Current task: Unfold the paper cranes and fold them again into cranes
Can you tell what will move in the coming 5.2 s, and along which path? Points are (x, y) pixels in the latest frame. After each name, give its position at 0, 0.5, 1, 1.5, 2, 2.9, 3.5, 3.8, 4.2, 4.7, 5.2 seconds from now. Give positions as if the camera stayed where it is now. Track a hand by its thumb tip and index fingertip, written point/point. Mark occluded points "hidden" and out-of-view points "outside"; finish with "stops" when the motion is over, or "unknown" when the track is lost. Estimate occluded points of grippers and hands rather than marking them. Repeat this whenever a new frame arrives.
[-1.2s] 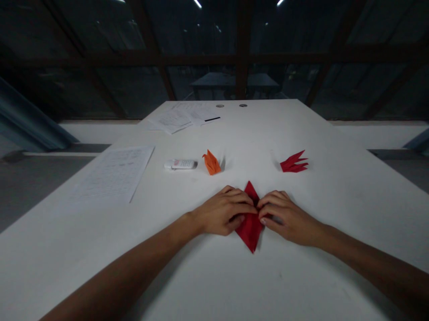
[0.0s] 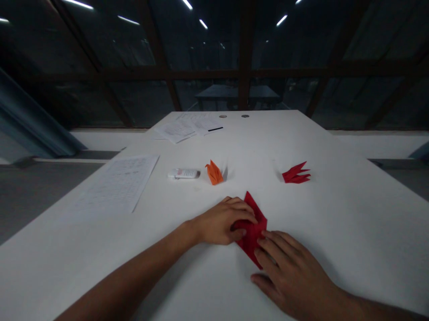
red origami paper: (253, 231) (254, 225) (253, 223) (252, 227) (253, 221) (249, 225) (250, 226) (249, 226) (251, 227) stops
left hand: (245, 236)/(260, 228) (244, 229)/(257, 228) (252, 223)/(255, 216) (245, 230)/(255, 218) (248, 229)/(258, 211) (247, 224)/(256, 198) (250, 222)/(252, 213) (250, 222)/(249, 214) (249, 235)/(251, 232) (242, 226)/(246, 229) (249, 220)/(256, 210)
right hand: (254, 276)/(253, 256) (259, 253)/(260, 250) (256, 261)/(249, 239) (260, 261)/(249, 237) (257, 261)/(246, 239) (255, 275)/(240, 242) (253, 276)/(246, 254) (256, 276)/(247, 265) (262, 266)/(251, 255) (263, 240)/(253, 229) (262, 240)/(263, 210)

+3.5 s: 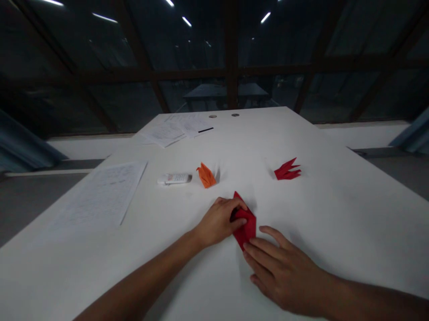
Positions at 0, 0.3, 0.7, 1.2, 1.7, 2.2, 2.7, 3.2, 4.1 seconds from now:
red origami paper: (245, 226) (245, 226) (246, 227) (246, 229) (248, 229) (246, 234) (237, 234) (239, 234) (247, 228)
left hand: (245, 223)/(247, 213) (245, 222)/(244, 215) (244, 236)/(247, 232) (237, 228)/(241, 230) (244, 221)/(250, 209) (246, 237)/(245, 231) (229, 244)/(237, 239) (225, 246)/(237, 236) (238, 227)/(238, 225)
right hand: (251, 277)/(243, 255) (254, 276)/(245, 266) (259, 266)/(248, 256) (259, 239)/(248, 229) (259, 239)/(258, 209) (261, 237)/(257, 227) (258, 248)/(255, 239) (255, 250)/(248, 245) (262, 224)/(263, 230)

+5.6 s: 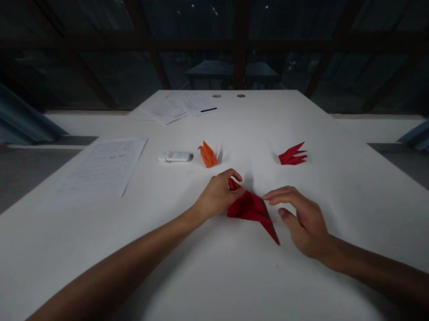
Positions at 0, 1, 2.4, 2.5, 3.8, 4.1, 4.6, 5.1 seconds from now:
left hand: (243, 189)/(242, 184) (234, 214)/(248, 215) (243, 206)/(243, 203) (241, 203)/(243, 199) (236, 187)/(237, 183) (233, 188)/(232, 190) (248, 198)/(253, 198) (247, 203)/(247, 204)
right hand: (279, 209)/(267, 208) (255, 231)/(250, 231) (259, 222)/(248, 212) (260, 223)/(246, 213) (262, 213)/(255, 202) (261, 206)/(257, 194) (259, 207)/(252, 199) (258, 213)/(250, 210)

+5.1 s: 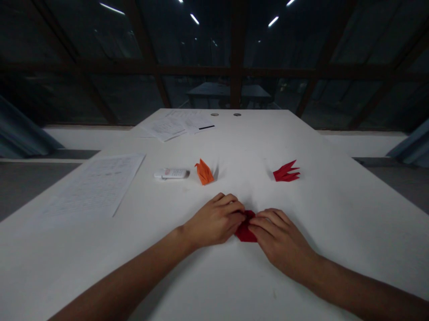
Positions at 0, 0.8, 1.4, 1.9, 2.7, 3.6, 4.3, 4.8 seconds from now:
red origami paper: (246, 226) (245, 226) (247, 226) (246, 224) (247, 226) (252, 222) (246, 210) (245, 222)
left hand: (243, 223)/(244, 223) (240, 221)/(240, 216) (243, 231)/(244, 231) (242, 227)/(245, 225) (248, 238)/(248, 221) (247, 231)/(245, 225) (243, 219)/(248, 192) (241, 235)/(239, 223)
right hand: (255, 234)/(246, 230) (259, 238)/(249, 234) (257, 238)/(250, 237) (255, 233)/(246, 234) (257, 223)/(253, 216) (255, 216)/(251, 213) (256, 216)/(254, 218) (255, 246)/(250, 240)

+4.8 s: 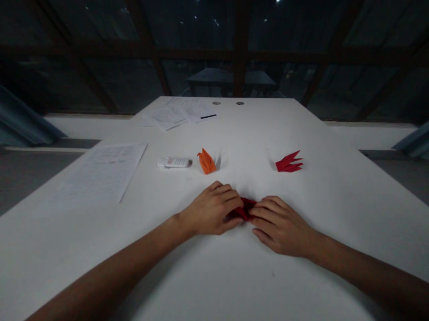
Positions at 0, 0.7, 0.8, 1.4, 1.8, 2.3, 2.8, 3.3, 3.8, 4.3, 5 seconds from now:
left hand: (241, 220)/(241, 210) (243, 217)/(241, 209) (243, 222)/(241, 208) (242, 216)/(240, 209) (242, 207)/(239, 207) (244, 213)/(248, 186) (245, 215)/(246, 210) (245, 214)/(250, 199) (244, 213)/(246, 207) (244, 211)/(245, 210) (242, 217)/(244, 213)
right hand: (255, 231)/(250, 225) (258, 217)/(253, 218) (257, 218)/(250, 214) (255, 220)/(249, 215) (255, 211)/(253, 210) (255, 210)/(248, 195) (252, 213)/(247, 208) (253, 210)/(248, 207) (252, 206)/(248, 207) (252, 207)/(250, 207) (254, 218)/(251, 222)

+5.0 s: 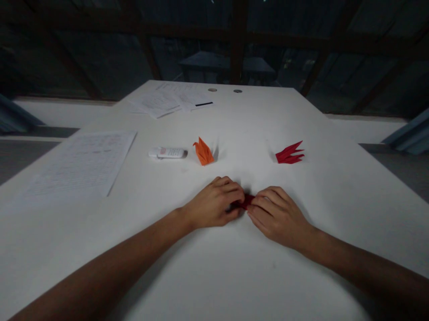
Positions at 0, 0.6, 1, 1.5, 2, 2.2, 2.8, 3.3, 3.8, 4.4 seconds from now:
red origami paper: (246, 202) (247, 197) (244, 179) (250, 185) (251, 185) (251, 185) (250, 184) (252, 186) (254, 187) (251, 184)
left hand: (241, 210)/(243, 206) (243, 204)/(247, 202) (235, 171)/(225, 161) (256, 192)/(251, 194) (253, 194)/(253, 197) (253, 193)/(254, 197) (251, 193)/(252, 196) (249, 189)/(243, 183) (256, 195)/(247, 197) (250, 193)/(248, 196)
right hand: (254, 211)/(250, 215) (252, 205)/(249, 204) (261, 186)/(259, 189) (258, 197)/(255, 197) (256, 195)/(254, 194) (257, 196)/(254, 194) (259, 192)/(257, 193) (259, 191)/(259, 192) (259, 193)/(260, 191) (253, 197)/(255, 189)

